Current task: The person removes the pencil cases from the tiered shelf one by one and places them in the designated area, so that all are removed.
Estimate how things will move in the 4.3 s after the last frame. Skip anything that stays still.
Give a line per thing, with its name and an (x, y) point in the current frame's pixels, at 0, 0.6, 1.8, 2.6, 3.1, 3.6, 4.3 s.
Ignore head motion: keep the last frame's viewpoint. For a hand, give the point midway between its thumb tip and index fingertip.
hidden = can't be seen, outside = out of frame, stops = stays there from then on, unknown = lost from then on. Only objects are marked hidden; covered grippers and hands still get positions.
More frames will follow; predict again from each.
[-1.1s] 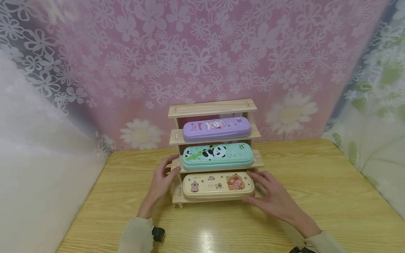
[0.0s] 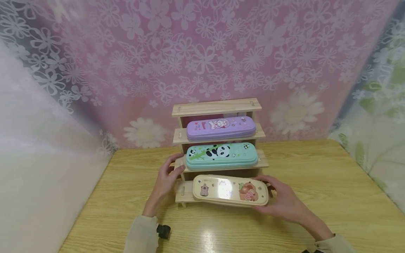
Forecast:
cream yellow pencil case: (230, 190) (254, 192) (312, 187) (302, 161) (291, 167) (287, 168) (284, 165)
right hand: (256, 193) (283, 195) (343, 192) (324, 172) (310, 183) (306, 181) (278, 160)

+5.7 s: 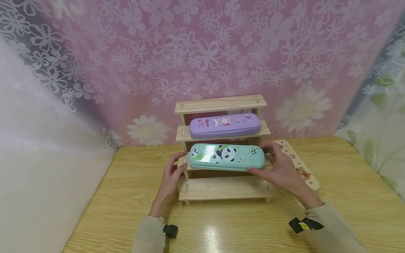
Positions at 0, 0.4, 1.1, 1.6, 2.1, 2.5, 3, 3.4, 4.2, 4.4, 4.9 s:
mint green panda pencil case: (227, 156) (230, 160) (256, 162) (288, 162) (312, 160) (328, 156) (334, 162) (332, 163) (326, 162) stops
right hand: (258, 158) (258, 165) (287, 170) (316, 177) (343, 180) (350, 177) (359, 177) (356, 178) (337, 166) (326, 159) (296, 142)

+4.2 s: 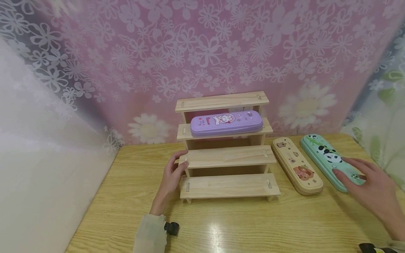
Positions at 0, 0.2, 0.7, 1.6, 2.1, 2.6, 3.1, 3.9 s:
purple bunny pencil case: (227, 122) (227, 122) (227, 122) (227, 122) (228, 125) (230, 130) (236, 135) (256, 141)
right hand: (342, 164) (331, 157) (299, 140) (257, 127) (256, 131) (258, 137) (261, 143) (281, 153)

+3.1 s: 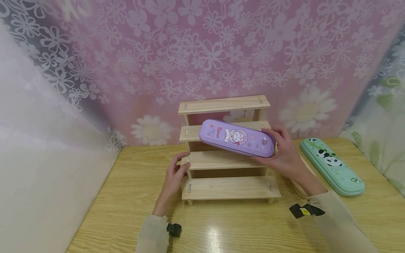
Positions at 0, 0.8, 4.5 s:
purple bunny pencil case: (237, 138) (257, 144) hidden
right hand: (262, 145) (282, 156) unknown

